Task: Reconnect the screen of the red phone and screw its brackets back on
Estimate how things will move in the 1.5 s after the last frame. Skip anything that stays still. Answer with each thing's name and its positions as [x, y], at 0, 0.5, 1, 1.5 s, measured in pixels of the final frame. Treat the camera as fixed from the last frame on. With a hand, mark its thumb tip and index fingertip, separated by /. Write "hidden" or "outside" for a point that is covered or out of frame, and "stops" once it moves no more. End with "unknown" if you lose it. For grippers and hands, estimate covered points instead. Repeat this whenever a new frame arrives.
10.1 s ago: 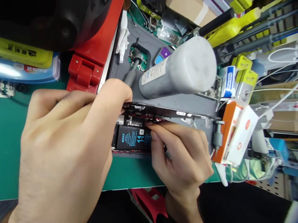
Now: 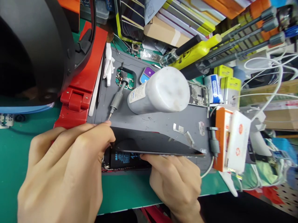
black phone screen assembly: [154, 142] [149, 140] [146, 136] [150, 136]
left hand: [89, 145]/[112, 135] [88, 148]/[116, 134] [96, 147]/[117, 135] [90, 147]/[115, 135]
right hand: [158, 152]/[138, 155] [157, 155]/[144, 159] [158, 152]/[147, 157] [162, 155]/[147, 157]

